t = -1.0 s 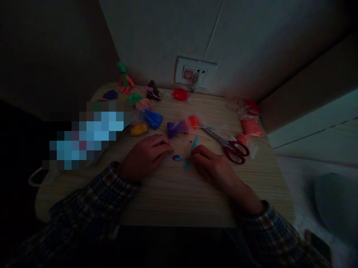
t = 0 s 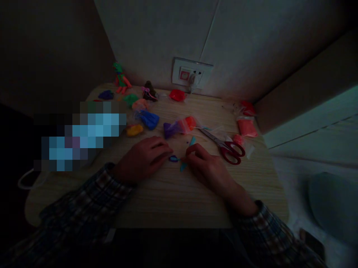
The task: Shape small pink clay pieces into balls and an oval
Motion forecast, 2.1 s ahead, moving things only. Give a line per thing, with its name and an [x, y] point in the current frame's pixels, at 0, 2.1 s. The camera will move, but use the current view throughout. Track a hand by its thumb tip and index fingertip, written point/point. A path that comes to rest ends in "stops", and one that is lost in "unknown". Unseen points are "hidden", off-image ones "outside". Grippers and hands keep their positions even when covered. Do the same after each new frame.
thin teal sculpting tool: [182, 160] [184, 112]
left hand: [170, 157]/[173, 154] [162, 111]/[162, 108]
right hand: [182, 166]/[181, 161] [169, 122]/[169, 113]

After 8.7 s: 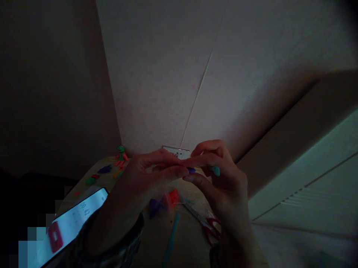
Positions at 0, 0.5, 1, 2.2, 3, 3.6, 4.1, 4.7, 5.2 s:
small purple clay piece: [191, 170] [194, 171] [197, 174] [189, 163] [189, 165] [195, 171] [195, 170] [195, 171] [194, 173]
thin teal sculpting tool: [214, 170] [221, 176] [225, 177] [220, 168] [219, 167] [222, 168] [224, 168] [224, 171] [223, 171]
right hand: [178, 167]/[175, 168] [183, 167]/[179, 173] [183, 170]/[185, 174] [183, 172]/[181, 160] [177, 172]/[186, 164] [179, 175]/[188, 166] [181, 174]/[188, 167] [182, 177]/[187, 170] [181, 177]/[186, 169]

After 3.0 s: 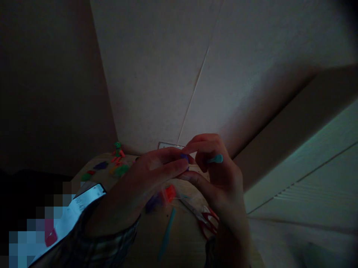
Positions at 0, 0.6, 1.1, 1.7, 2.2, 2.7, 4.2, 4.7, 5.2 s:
small purple clay piece: [185, 157] [190, 163] [190, 163] [190, 163] [189, 165] stops
thin teal sculpting tool: [214, 159] [217, 160] [219, 160] [218, 163] [218, 163] [218, 163] [220, 164] stops
left hand: [195, 159]/[198, 159] [197, 163]/[197, 165] [198, 160]/[197, 165] [201, 165]/[201, 168] [203, 163]/[204, 167] unknown
right hand: [172, 165]/[181, 156] [174, 167]/[183, 158] [177, 167]/[183, 159] [177, 170]/[182, 162] [177, 169]/[181, 161] [178, 168]/[181, 160] [179, 170]/[184, 162] stops

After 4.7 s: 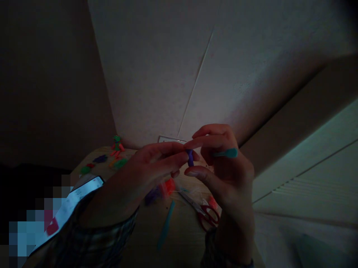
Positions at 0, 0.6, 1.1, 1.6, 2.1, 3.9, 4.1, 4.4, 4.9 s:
left hand: [210, 156]/[195, 162] [207, 156]/[190, 166] [204, 154]/[191, 160] [207, 157]/[194, 160] [206, 154]/[193, 162] [205, 156]/[190, 165] [206, 155]/[187, 169] [210, 155]/[193, 166] [215, 155]/[193, 166]

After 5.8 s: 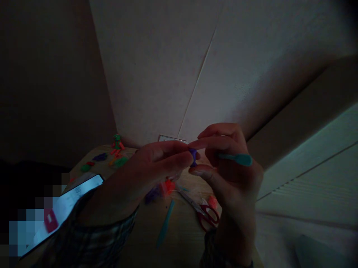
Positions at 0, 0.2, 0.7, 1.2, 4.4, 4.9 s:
small purple clay piece: [193, 156] [192, 155] [191, 159] [192, 154] hidden [185, 150]
thin teal sculpting tool: [229, 157] [227, 157] [228, 157] [229, 158] [236, 167] [275, 143]
left hand: [213, 156]/[193, 166] [219, 160]/[194, 168] [216, 158]/[191, 166] [216, 157]/[191, 167] unknown
right hand: [181, 160]/[188, 154] [178, 161]/[186, 156] [178, 161]/[185, 157] [180, 160]/[186, 155] [183, 159]/[190, 157] [274, 149]/[221, 147]

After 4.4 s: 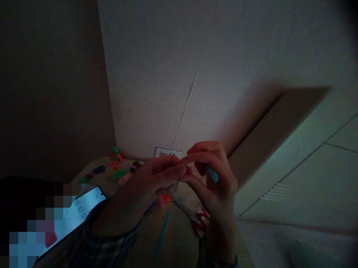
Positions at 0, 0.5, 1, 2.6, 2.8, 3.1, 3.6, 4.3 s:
small purple clay piece: hidden [177, 161] hidden hidden hidden [139, 228] [140, 217] hidden
thin teal sculpting tool: [212, 173] [237, 156] hidden hidden [163, 238] [170, 228] [174, 211] [156, 214]
right hand: [175, 169]/[180, 167] [235, 160]/[204, 159] [161, 215]/[162, 203] [159, 239]/[159, 232] [168, 233]/[163, 235] [176, 225]/[169, 232] [171, 221]/[172, 211] [138, 229]/[144, 224]

